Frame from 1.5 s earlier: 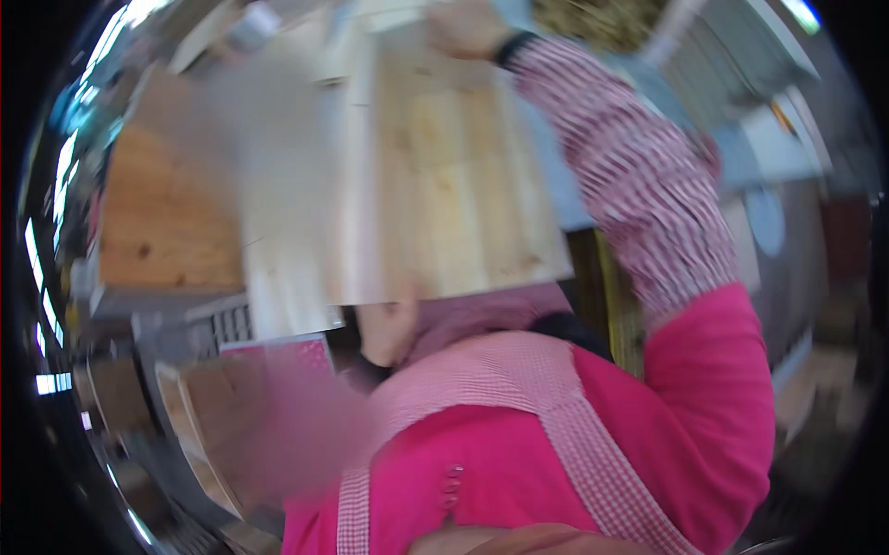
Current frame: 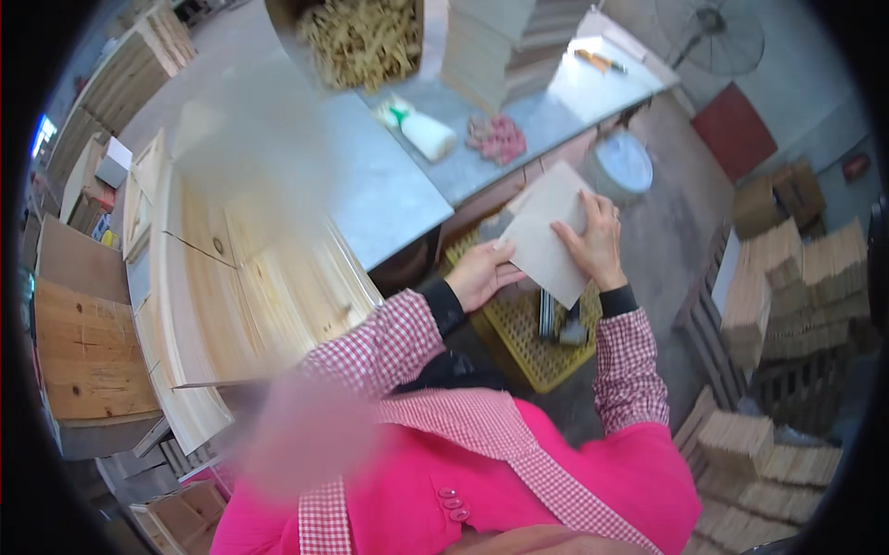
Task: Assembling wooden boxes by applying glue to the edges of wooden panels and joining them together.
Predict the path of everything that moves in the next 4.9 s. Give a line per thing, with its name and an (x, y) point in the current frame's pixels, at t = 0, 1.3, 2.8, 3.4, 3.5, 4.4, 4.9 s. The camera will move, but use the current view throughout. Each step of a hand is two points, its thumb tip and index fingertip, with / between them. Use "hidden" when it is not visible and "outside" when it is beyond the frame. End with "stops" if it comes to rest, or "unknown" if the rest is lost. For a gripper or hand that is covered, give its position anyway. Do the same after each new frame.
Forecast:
square plywood divider board: (553, 233) (366, 160) (239, 219) (231, 226) (231, 227) (241, 218) (241, 218)
framed wooden side panel: (132, 205) (132, 205) (132, 205) (132, 205) (132, 205) (96, 146) (481, 56)
left hand: (512, 240)/(521, 235) (416, 174)/(441, 153) (279, 357)/(278, 375) (246, 387)/(244, 346) (185, 304)/(194, 278) (83, 177)/(95, 154) (165, 227)/(195, 206)
right hand: (558, 222)/(584, 191) (465, 210)/(432, 186) (257, 191)/(248, 165) (257, 203)/(244, 176) (258, 205)/(244, 179) (204, 211)/(190, 153) (414, 162)/(415, 137)

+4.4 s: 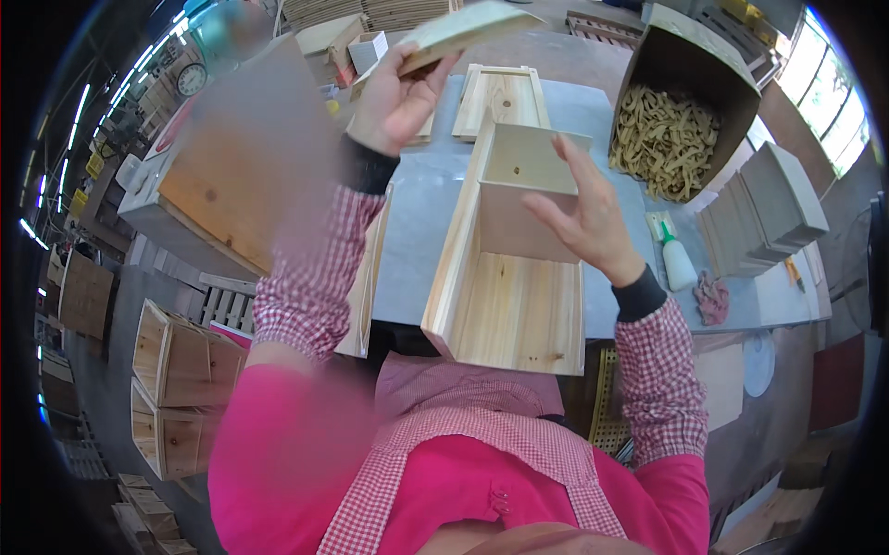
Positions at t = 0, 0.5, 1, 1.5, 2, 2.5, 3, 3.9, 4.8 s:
wooden box assembly: (507, 264) (507, 264) (454, 258) (444, 261) (482, 265) (503, 263) (518, 258) (515, 259) (537, 282)
framed wooden side panel: (451, 39) (763, 250) (649, 274) (631, 273) (610, 269) (609, 268) (620, 267) (611, 272) (627, 274)
left hand: (408, 47)/(431, 41) (552, 199)/(563, 200) (491, 100)/(497, 99) (485, 106)/(478, 110) (495, 105)/(490, 108) (499, 116)/(494, 120) (506, 110)/(504, 117) (502, 114)/(498, 119) (517, 185)/(502, 182)
right hand: (532, 196)/(556, 143) (692, 293)/(706, 279) (640, 350)/(661, 325) (628, 355)/(642, 324) (608, 369)/(626, 318) (599, 366)/(609, 322) (658, 184)/(636, 188) (608, 161)/(600, 179) (618, 162)/(616, 179)

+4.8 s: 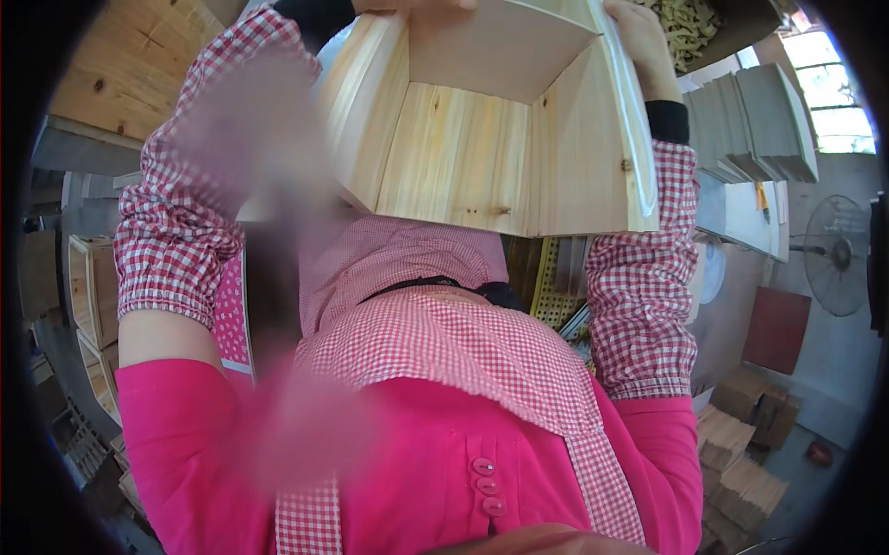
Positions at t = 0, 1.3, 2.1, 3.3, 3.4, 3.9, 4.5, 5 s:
wooden box assembly: (479, 118) (485, 106) (483, 104) (565, 81) (565, 81) (565, 81) (534, 61) (510, 66)
square plywood divider board: (493, 49) (490, 47) (482, 36) (514, 30) (514, 30) hidden hidden hidden
framed wooden side panel: (594, 132) (590, 115) (588, 113) (618, 116) (618, 116) (618, 116) hidden hidden
X-braced wooden side panel: (255, 236) (255, 236) (255, 236) (173, 181) (153, 183) outside (436, 129) (456, 119)
left hand: (463, 4)/outside outside/(448, 3) (366, 44)/(387, 42) (224, 170)/(228, 147) (231, 160)/(224, 134) (527, 122)/(561, 72) (358, 197)/(337, 107) (348, 175)/(341, 110)
right hand: (612, 6)/(604, 23) (602, 5)/(593, 21) (566, 58)/(559, 57) (716, 183)/(705, 165) (711, 187)/(703, 163) (651, 211)/(655, 111) (593, 185)/(563, 145) (584, 181)/(553, 138)

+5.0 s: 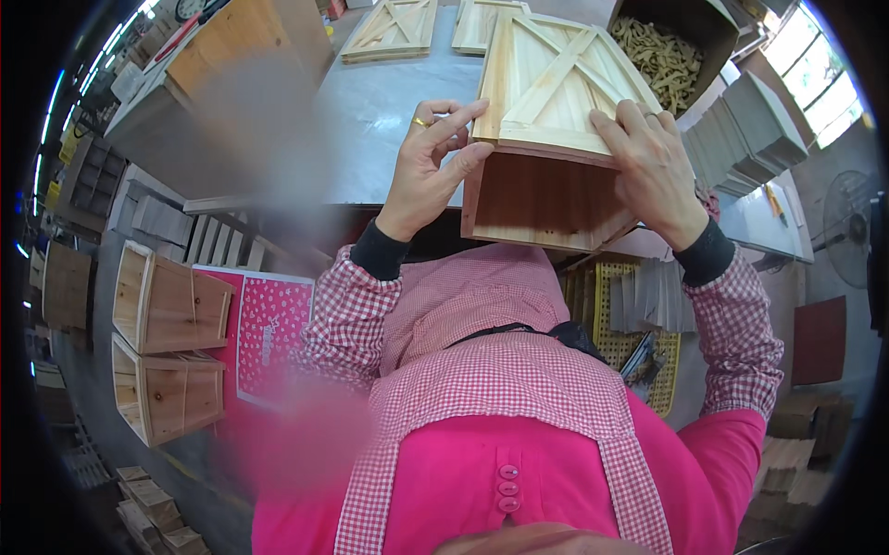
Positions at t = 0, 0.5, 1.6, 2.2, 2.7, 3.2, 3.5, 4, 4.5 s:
wooden box assembly: (556, 139) (533, 144) (513, 142) (490, 147) (488, 141) (499, 136) (559, 138) stops
X-braced wooden side panel: (567, 83) (567, 89) (556, 114) (511, 134) (506, 130) (516, 122) (571, 94) stops
tan rubber band: hidden hidden hidden hidden hidden (606, 83) (668, 46) (592, 313) (554, 149)
left hand: (486, 149)/(486, 104) (459, 140)/(472, 104) (431, 151)/(428, 118) (361, 171)/(359, 152) (360, 189)/(355, 168) (358, 150)/(359, 135) (574, 128)/outside (554, 335)/(556, 316) (383, 175)/(366, 168)
right hand: (631, 151)/(607, 121) (639, 174)/(641, 121) (668, 198)/(672, 172) (634, 79)/(639, 84) (667, 84)/(672, 94) (623, 71)/(622, 77) (692, 28)/(677, 36) (644, 319)/(665, 297) (722, 191)/(726, 211)

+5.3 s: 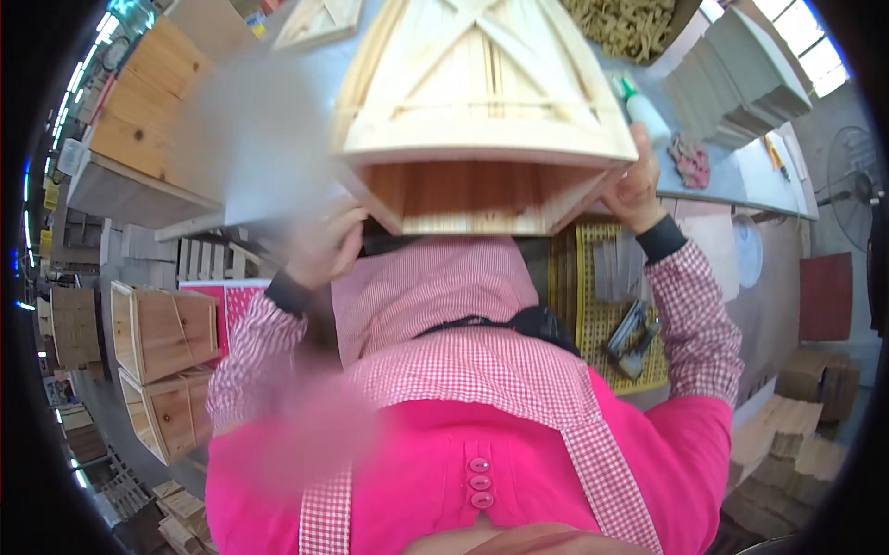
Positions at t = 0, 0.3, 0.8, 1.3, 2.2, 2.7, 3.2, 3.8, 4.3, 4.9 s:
wooden box assembly: (479, 111) (452, 70) (472, 56) (475, 71) (456, 98) (449, 104) (474, 91) stops
X-braced wooden side panel: (483, 62) (483, 62) (474, 42) (475, 42) (464, 85) (454, 90) (474, 47) stops
tan rubber band: (479, 104) (372, 125) (472, 71) (430, 86) (470, 25) stops
tan rubber band: hidden hidden hidden hidden (567, 7) (569, 35) hidden (411, 348) (455, 230) (487, 108)
left hand: (354, 227)/(361, 215) (548, 182)/(616, 134) (609, 161)/(643, 137) (388, 173)/(359, 118) (334, 205)/(327, 164) (310, 212)/(298, 177) (468, 152)/(438, 24) (408, 314)/(397, 294) (362, 246)/(367, 224) (380, 254)/(390, 226)
right hand: (598, 156)/(603, 137) (598, 146)/(599, 137) (578, 50)/(580, 56) (454, 69)/(453, 53) (564, 34)/(568, 36) (555, 63)/(561, 69) (543, 97)/(549, 92) (552, 287)/(565, 272) (610, 198)/(622, 203) (608, 214)/(602, 195)

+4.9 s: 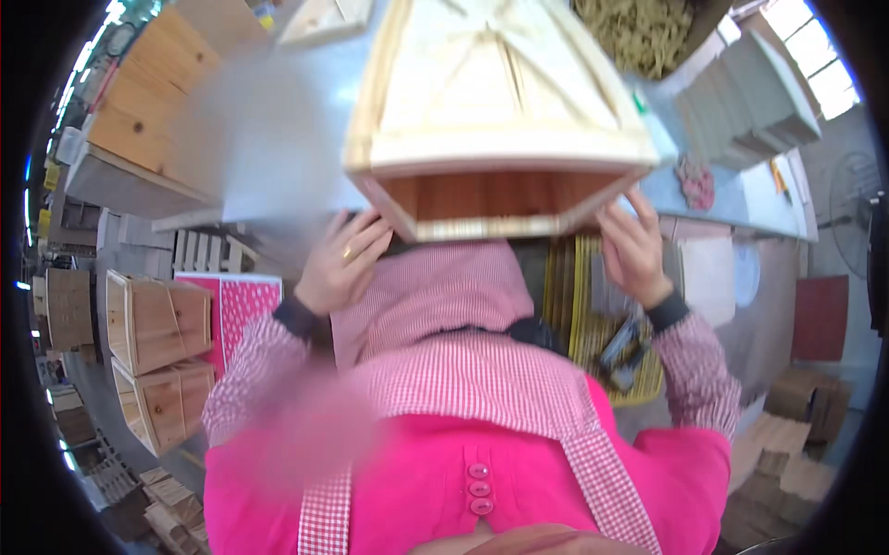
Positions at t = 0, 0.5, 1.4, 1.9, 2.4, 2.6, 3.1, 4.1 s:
wooden box assembly: (497, 111) (484, 92) outside outside outside outside outside (421, 11)
X-braced wooden side panel: (500, 69) (493, 64) outside (432, 24) (437, 3) outside outside (470, 44)
tan rubber band: (493, 31) (493, 31) (493, 31) (493, 31) (493, 31) (438, 99) (476, 72) (431, 97)
tan rubber band: (497, 128) (365, 101) (365, 101) (365, 101) (365, 101) (365, 101) (365, 101) (364, 71)
left hand: (378, 263)/(389, 234) (439, 20)/(427, 22) outside outside outside outside outside (335, 50)/(340, 60)
right hand: (611, 234)/(607, 216) (568, 5)/(554, 16) outside outside (548, 26)/(531, 42) (505, 38)/(497, 61) (541, 4)/(535, 19) outside

